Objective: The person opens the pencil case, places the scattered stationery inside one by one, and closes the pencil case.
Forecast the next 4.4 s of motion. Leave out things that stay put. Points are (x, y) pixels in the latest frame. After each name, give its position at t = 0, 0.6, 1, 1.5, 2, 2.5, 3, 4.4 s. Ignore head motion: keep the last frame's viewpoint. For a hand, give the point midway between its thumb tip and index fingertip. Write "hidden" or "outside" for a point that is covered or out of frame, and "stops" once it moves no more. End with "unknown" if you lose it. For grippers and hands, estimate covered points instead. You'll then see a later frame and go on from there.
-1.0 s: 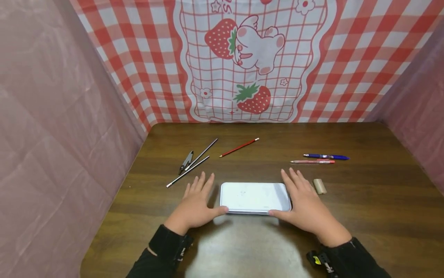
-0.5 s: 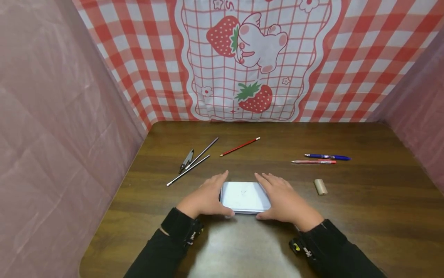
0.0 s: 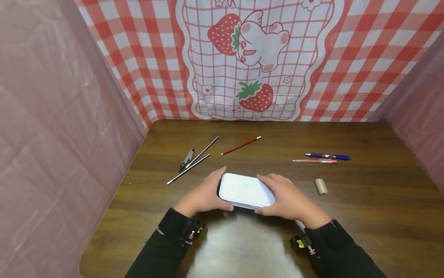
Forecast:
right hand: (260, 192) (259, 194) (258, 195) (256, 200) (250, 192) (253, 192) (265, 185) (275, 188)

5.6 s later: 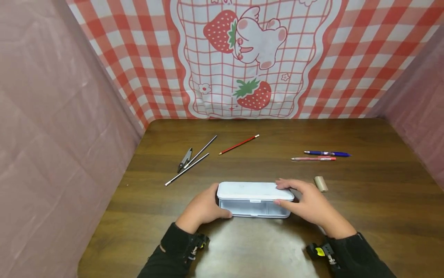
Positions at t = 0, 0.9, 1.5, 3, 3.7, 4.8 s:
right hand: (278, 193) (291, 169) (282, 166) (290, 170) (297, 184) (318, 181)

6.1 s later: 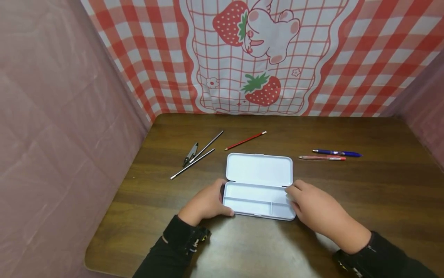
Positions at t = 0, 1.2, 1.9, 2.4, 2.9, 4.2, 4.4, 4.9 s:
right hand: (290, 200) (280, 211) (279, 212) (293, 189) (325, 156) (333, 153) (331, 154) (332, 157)

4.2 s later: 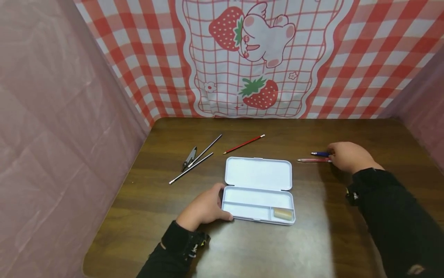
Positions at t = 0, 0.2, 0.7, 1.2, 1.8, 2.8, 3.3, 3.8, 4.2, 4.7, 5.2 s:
blue pen: (327, 154) (327, 155) (326, 156) (325, 156) (326, 151) (296, 157) (264, 175) (253, 188) (251, 195) (252, 200) (253, 200)
right hand: (331, 155) (330, 156) (330, 160) (330, 160) (326, 153) (294, 158) (264, 177) (252, 189) (252, 197) (254, 200) (255, 201)

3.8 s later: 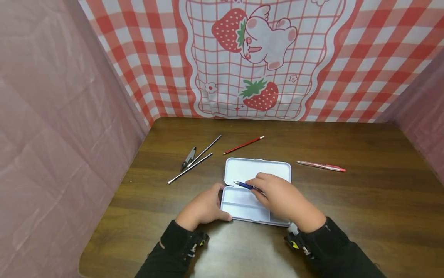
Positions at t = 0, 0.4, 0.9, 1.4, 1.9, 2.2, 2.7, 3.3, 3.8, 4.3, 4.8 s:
blue pen: (253, 188) (251, 195) (252, 201) (253, 201) (253, 200) (254, 202) (261, 203) stops
translucent red pen: (321, 166) (321, 166) (321, 166) (321, 166) (321, 166) (321, 166) (321, 166) (321, 166) (321, 166) (333, 165) (334, 165)
right hand: (252, 189) (252, 198) (254, 201) (254, 202) (254, 200) (256, 200) (276, 184) (312, 169) (335, 159) (334, 160) (329, 168)

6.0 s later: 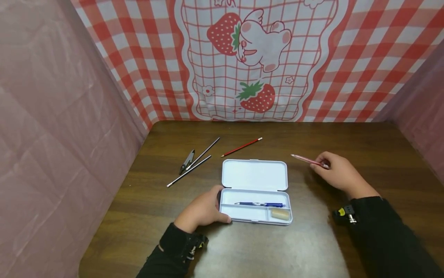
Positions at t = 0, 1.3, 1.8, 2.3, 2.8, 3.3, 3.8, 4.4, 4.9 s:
translucent red pen: (313, 162) (273, 177) (258, 190) (257, 196) stops
left hand: (232, 203) (232, 202) (232, 202) (232, 203) (232, 203) (232, 203) (232, 202) (233, 202) (221, 190)
right hand: (316, 164) (280, 181) (263, 193) (260, 198) (261, 201) (262, 201) (281, 191) (286, 203) (285, 204)

